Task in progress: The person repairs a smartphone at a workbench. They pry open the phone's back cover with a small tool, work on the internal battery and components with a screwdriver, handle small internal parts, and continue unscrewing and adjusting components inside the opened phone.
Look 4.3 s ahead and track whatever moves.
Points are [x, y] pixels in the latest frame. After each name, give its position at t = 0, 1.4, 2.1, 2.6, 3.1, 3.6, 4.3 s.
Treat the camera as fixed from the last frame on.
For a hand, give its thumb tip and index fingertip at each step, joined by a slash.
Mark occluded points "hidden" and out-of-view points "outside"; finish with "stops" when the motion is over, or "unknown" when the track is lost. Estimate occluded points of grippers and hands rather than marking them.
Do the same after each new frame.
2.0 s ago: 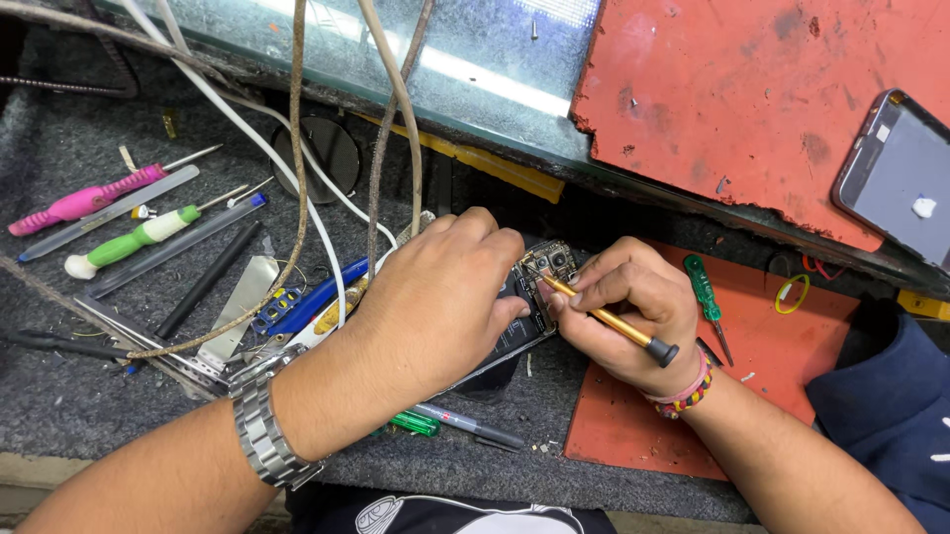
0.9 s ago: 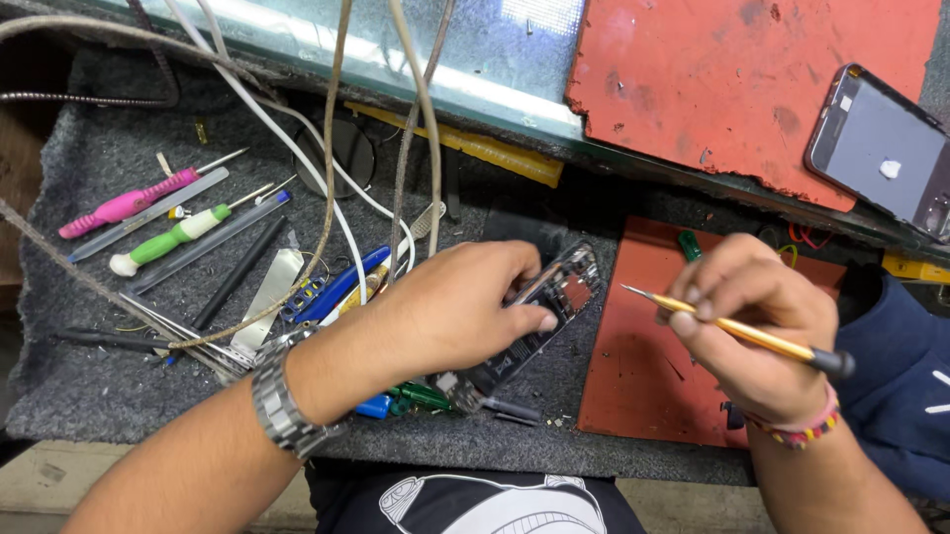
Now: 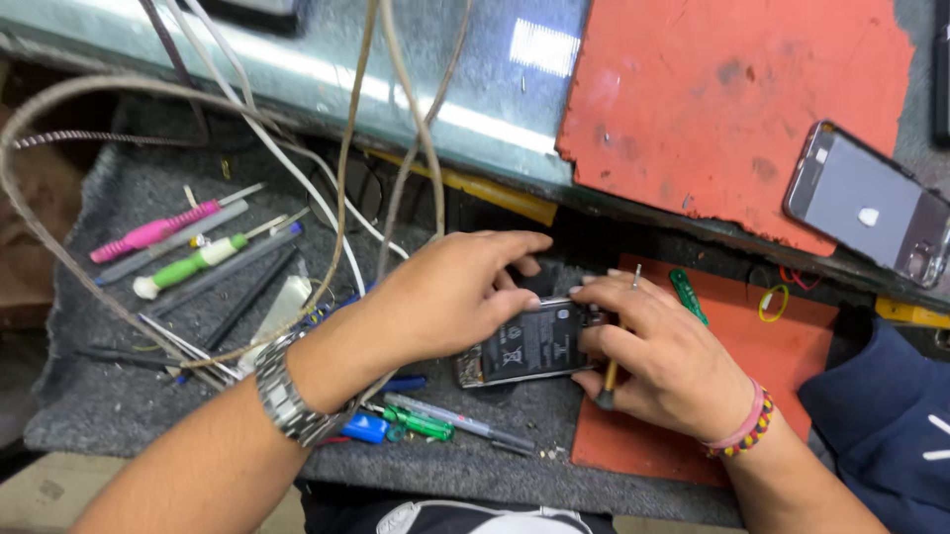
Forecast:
opened smartphone with exposed battery: [537, 340] [561, 316] stops
gold precision screwdriver with black cap: [616, 356] [626, 376] [629, 371] [545, 421] [533, 415] [531, 409] [531, 408]
left hand: [530, 303]/[543, 242] [491, 312]/[492, 271] [489, 336]/[495, 269] [491, 330]/[500, 267] stops
right hand: [587, 384]/[590, 344] [612, 343]/[566, 354] [609, 343]/[567, 357] [536, 420]/[495, 353] [534, 426]/[495, 348] [521, 416]/[496, 353] [522, 413]/[498, 348]

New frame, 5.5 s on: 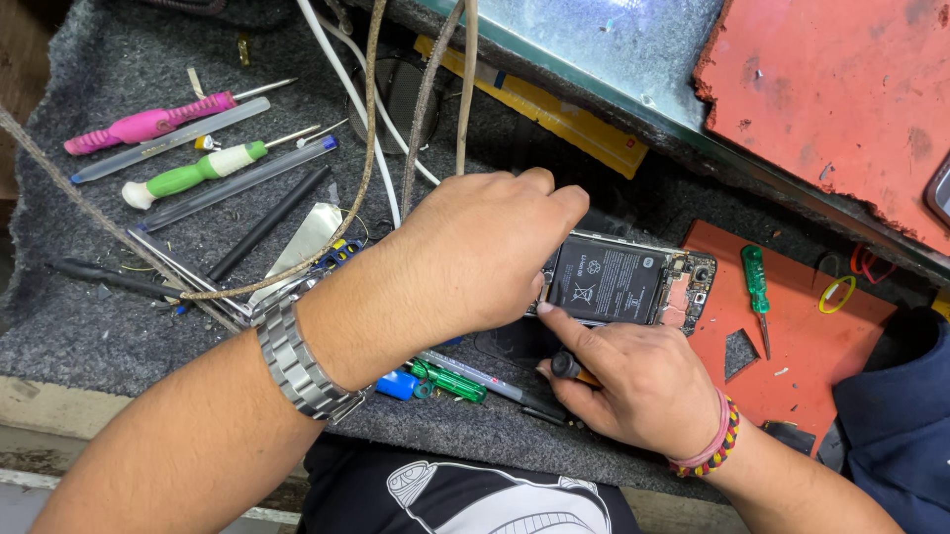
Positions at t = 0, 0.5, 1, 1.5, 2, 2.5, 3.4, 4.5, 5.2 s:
gold precision screwdriver with black cap: [580, 374] [565, 370] [562, 367] [559, 369] [560, 366] [558, 362] [559, 362] [568, 367] [566, 369]

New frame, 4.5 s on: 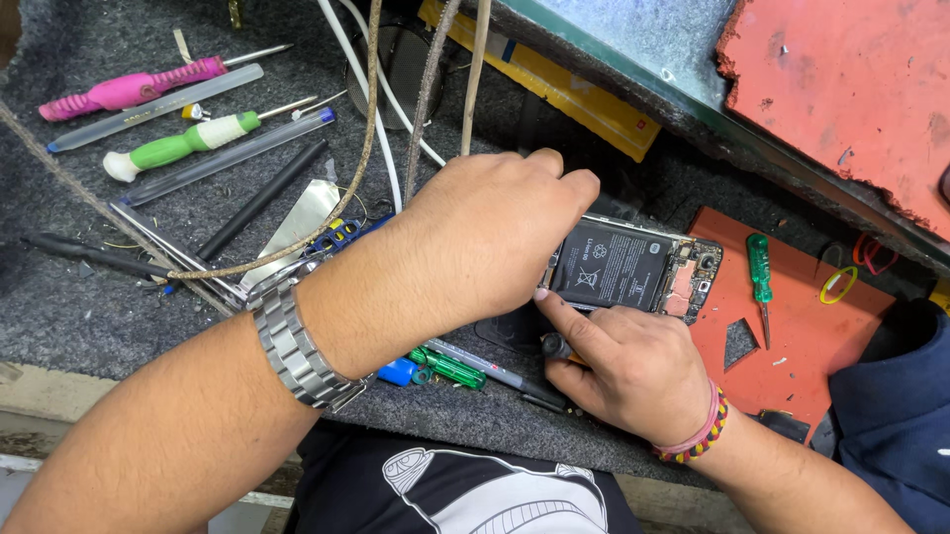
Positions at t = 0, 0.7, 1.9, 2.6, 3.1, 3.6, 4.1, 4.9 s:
gold precision screwdriver with black cap: [568, 355] [566, 356] [569, 359] [632, 337] [619, 343] [618, 346] [618, 345] [671, 270]
right hand: [560, 361]/[542, 292] [558, 362]/[540, 292] [564, 362]/[542, 299] [600, 331]/[628, 340] [588, 335]/[612, 342] [584, 336]/[608, 344] [583, 336]/[607, 344] [599, 317]/[623, 249]

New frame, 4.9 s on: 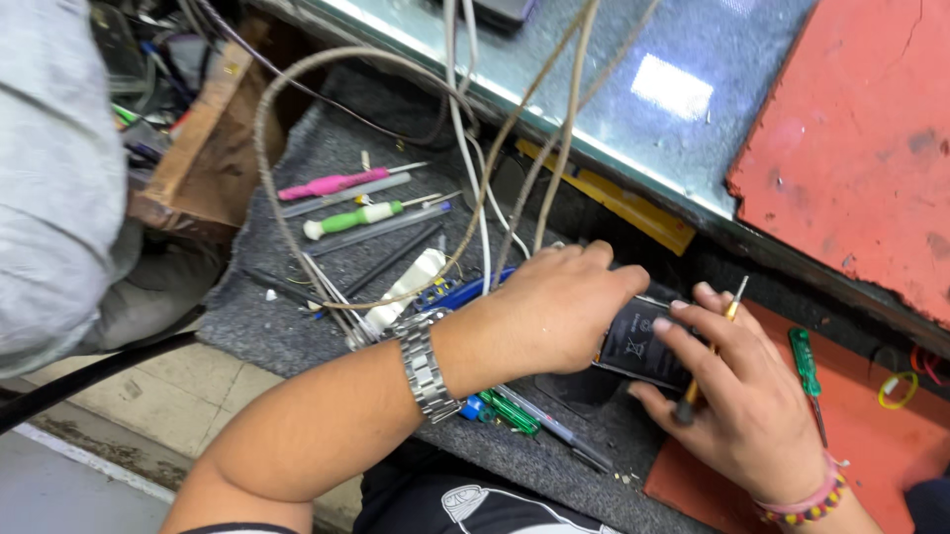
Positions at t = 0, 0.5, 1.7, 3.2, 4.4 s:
opened smartphone with exposed battery: [656, 344] [663, 351] [745, 373] [743, 375] [732, 285]
gold precision screwdriver with black cap: [712, 350] [729, 332] [857, 414] [857, 415] [778, 417]
left hand: [604, 332]/[634, 292] [612, 304]/[638, 276] [689, 372]/[719, 321] [681, 379]/[720, 329] [635, 234]/[671, 191]
right hand: [647, 389]/[667, 326] [645, 398]/[683, 305] [690, 388]/[840, 350] [689, 393]/[842, 353] [799, 391]/[781, 363]

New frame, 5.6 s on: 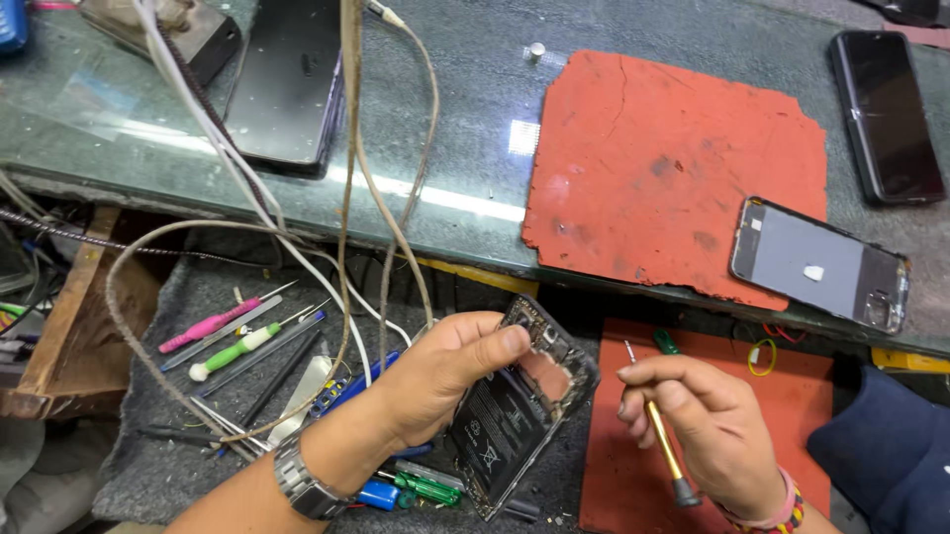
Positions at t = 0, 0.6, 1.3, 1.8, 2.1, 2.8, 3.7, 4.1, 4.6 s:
opened smartphone with exposed battery: [517, 403] [493, 384] [499, 388] [519, 395] [532, 395] [535, 400] [535, 390] [522, 376] [506, 400]
gold precision screwdriver with black cap: [658, 426] [655, 428] [698, 385] [700, 374] [709, 391] [721, 376] [736, 380] [733, 395] [675, 399]
left hand: [518, 330]/[545, 364] [493, 304]/[508, 349] [494, 303]/[516, 350] [533, 344]/[536, 351] [540, 357]/[555, 352] [529, 350]/[553, 344] [532, 357]/[552, 342] [518, 335]/[543, 320] [529, 374]/[529, 369]
right hand: [666, 388]/[631, 376] [684, 404]/[643, 385] [698, 392]/[659, 377] [688, 383]/[692, 364] [681, 398]/[699, 382] [712, 380]/[712, 369] [726, 380]/[721, 373] [720, 399]/[712, 374] [657, 410]/[626, 382]

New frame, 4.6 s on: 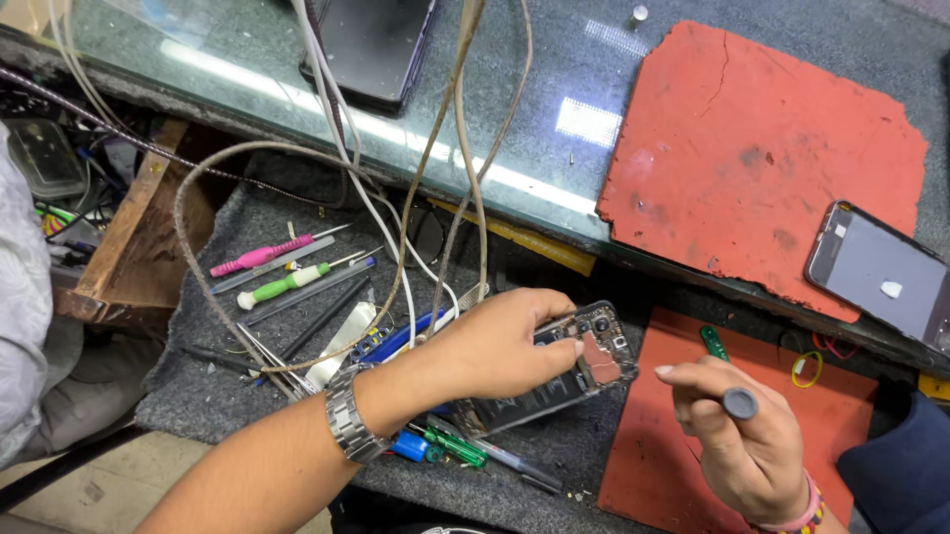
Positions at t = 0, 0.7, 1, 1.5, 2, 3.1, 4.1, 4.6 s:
opened smartphone with exposed battery: [542, 374] [547, 372] [545, 391] [539, 385] [534, 393] [580, 370] stops
gold precision screwdriver with black cap: [720, 396] [724, 397] [742, 414] [680, 434] [698, 398] [724, 381] [748, 392] [753, 389]
left hand: [571, 351]/[568, 347] [563, 357]/[582, 298] [573, 362]/[606, 309] [557, 365]/[584, 316] [538, 401]/[534, 351] [576, 357]/[591, 317] unknown
right hand: [701, 405]/[668, 373] [750, 391]/[696, 390] [767, 401]/[709, 406] [644, 425]/[663, 431] [662, 386]/[678, 384] [736, 387]/[726, 373] [760, 399]/[748, 378] [767, 396]/[753, 375]

